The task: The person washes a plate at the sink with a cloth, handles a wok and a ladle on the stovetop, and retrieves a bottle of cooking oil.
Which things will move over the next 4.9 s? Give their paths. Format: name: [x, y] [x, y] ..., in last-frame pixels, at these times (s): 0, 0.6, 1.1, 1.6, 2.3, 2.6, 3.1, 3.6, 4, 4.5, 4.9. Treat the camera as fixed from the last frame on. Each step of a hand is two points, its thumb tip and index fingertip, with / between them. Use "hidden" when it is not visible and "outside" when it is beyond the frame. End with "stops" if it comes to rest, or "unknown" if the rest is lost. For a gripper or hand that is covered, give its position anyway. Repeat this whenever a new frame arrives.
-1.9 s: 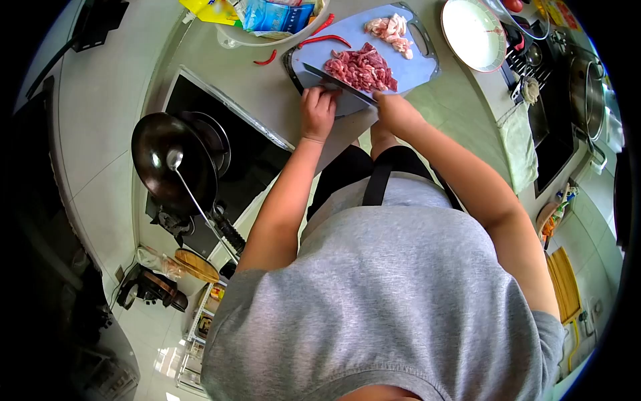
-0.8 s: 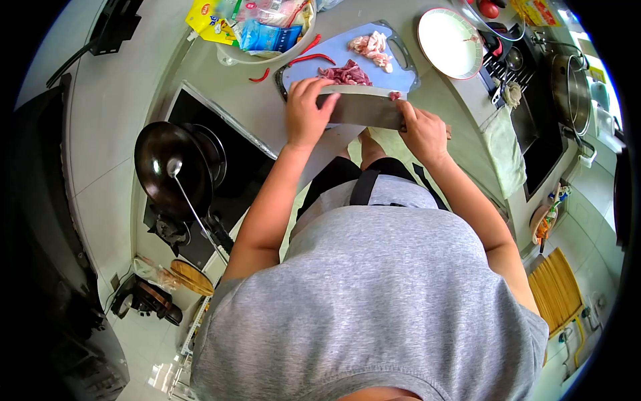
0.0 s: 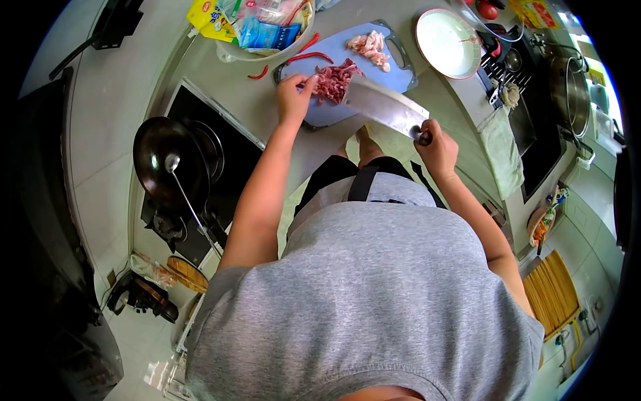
cleaver with wooden handle: [389, 107] [402, 55] [401, 51] [395, 46] [401, 56] stops
light gray dishcloth: [501, 152] [501, 152] [501, 152] [501, 152] [501, 152] [501, 152] [501, 152] [519, 170] [539, 183] stops
left hand: [316, 81]/[310, 84] [306, 98]/[304, 94] [307, 106]/[306, 102] [306, 108]/[308, 103] [306, 97]/[304, 82] [350, 82]/[349, 66] [510, 140]/[518, 135] [534, 146]/[541, 145] [548, 139]/[545, 139] [563, 163]/[560, 159] [568, 152]/[562, 149]
right hand: [420, 139]/[425, 130] [403, 100]/[407, 85] [398, 91]/[400, 73] [406, 89]/[403, 70] [444, 130]/[449, 112] [486, 149]/[493, 138] [536, 186]/[538, 180] [534, 192]/[536, 187] [551, 178]/[551, 174] [577, 163]/[575, 165] [575, 157]/[573, 156]

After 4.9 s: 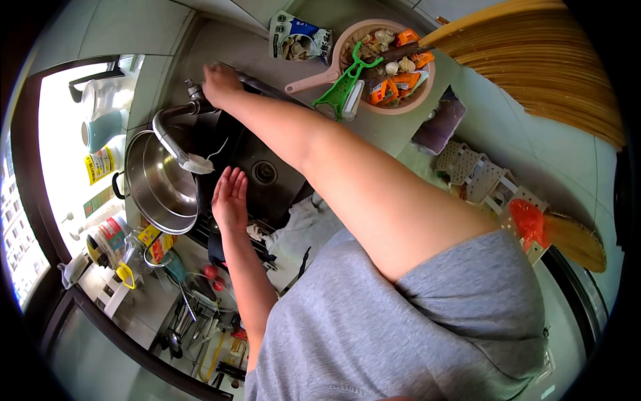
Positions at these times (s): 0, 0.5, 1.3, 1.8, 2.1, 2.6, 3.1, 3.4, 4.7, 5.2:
chrome faucet handle: [195, 86] [190, 85] [190, 83] [184, 89] [184, 89] [184, 89] [181, 101] [182, 115] hidden hidden
left hand: [222, 179]/[228, 169] [218, 159]/[223, 149] [221, 154]/[221, 147] [238, 161]/[239, 150] [237, 159]/[253, 149] [247, 141]/[254, 138] [244, 185]/[239, 182] [248, 192]/[237, 184] [248, 271]/[240, 263] [265, 289]/[264, 287]
right hand: [207, 79]/[210, 72] [187, 88]/[194, 87] [194, 74]/[196, 73] [235, 142]/[237, 155] [245, 158]/[246, 154] [255, 143]/[254, 145] [196, 94]/[181, 91] [243, 129]/[242, 129] [271, 205]/[261, 202] [284, 200]/[279, 202]

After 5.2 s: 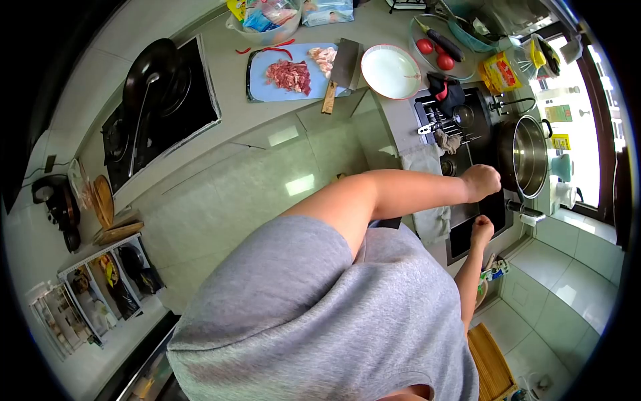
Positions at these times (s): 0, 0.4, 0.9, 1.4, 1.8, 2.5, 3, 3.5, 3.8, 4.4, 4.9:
left hand: [488, 192]/[489, 192] [541, 212]/[540, 201] [489, 210]/[500, 198] [458, 212]/[468, 200] [326, 194]/[328, 173] [169, 219]/[168, 209] [162, 277]/[159, 271] [149, 323]/[147, 320] [140, 323]/[138, 320] [116, 310]/[115, 309] [105, 278]/[104, 274]
right hand: [476, 223]/[477, 218] [545, 225]/[540, 211] [489, 217]/[488, 207] [483, 197]/[481, 193] [465, 171]/[465, 163] [267, 137]/[258, 126] [191, 195]/[184, 195] [150, 263]/[148, 260] [135, 262]/[135, 260] [104, 265]/[103, 264] [114, 252]/[114, 243]

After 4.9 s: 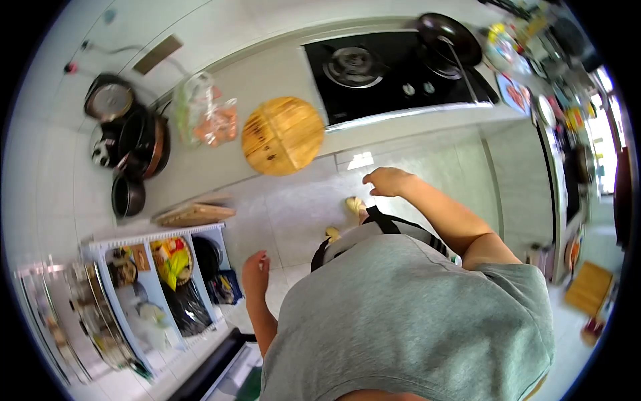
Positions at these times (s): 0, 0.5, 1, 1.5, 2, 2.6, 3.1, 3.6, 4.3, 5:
left hand: [268, 260]/[265, 253] [361, 194]/[358, 183] [412, 214]/[407, 206] [398, 227]/[394, 222] [396, 230]/[392, 224] [391, 235]/[387, 229] stops
right hand: [372, 196]/[364, 185] [458, 163]/[455, 157] [430, 91]/[433, 95] [428, 88]/[429, 88] [427, 87]/[430, 85] stops

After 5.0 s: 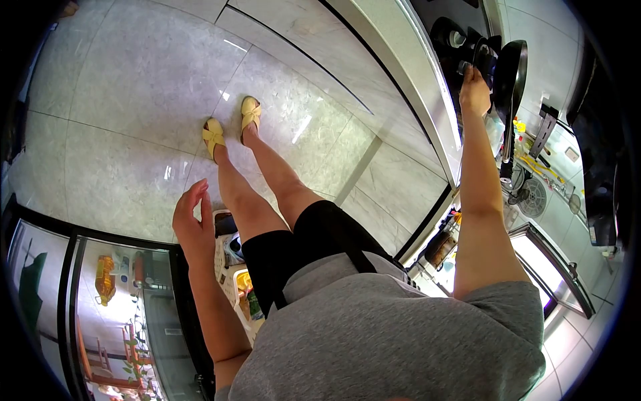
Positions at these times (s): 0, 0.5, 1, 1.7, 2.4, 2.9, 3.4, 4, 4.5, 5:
right hand: [469, 66]/[470, 71] [469, 66]/[469, 71] [461, 96]/[461, 98] [432, 177]/[427, 163] [351, 88]/[344, 75] [112, 77]/[108, 74] [140, 5]/[143, 9] unknown

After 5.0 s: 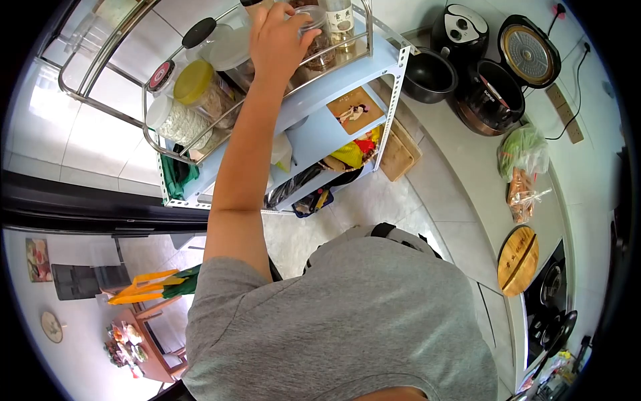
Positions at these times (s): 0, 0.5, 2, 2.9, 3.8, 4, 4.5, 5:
slim spice jar with black lid: [257, 12] [280, 39] hidden hidden hidden hidden hidden hidden
left hand: [312, 30]/[308, 17] [299, 44]/[300, 31] [466, 367]/[467, 365] [527, 384]/[528, 382] outside outside/[524, 400] [536, 378]/[540, 375] [539, 373]/[540, 372]
right hand: [443, 273]/[441, 272] [440, 282]/[437, 280] [395, 389]/[397, 386] outside outside outside outside outside

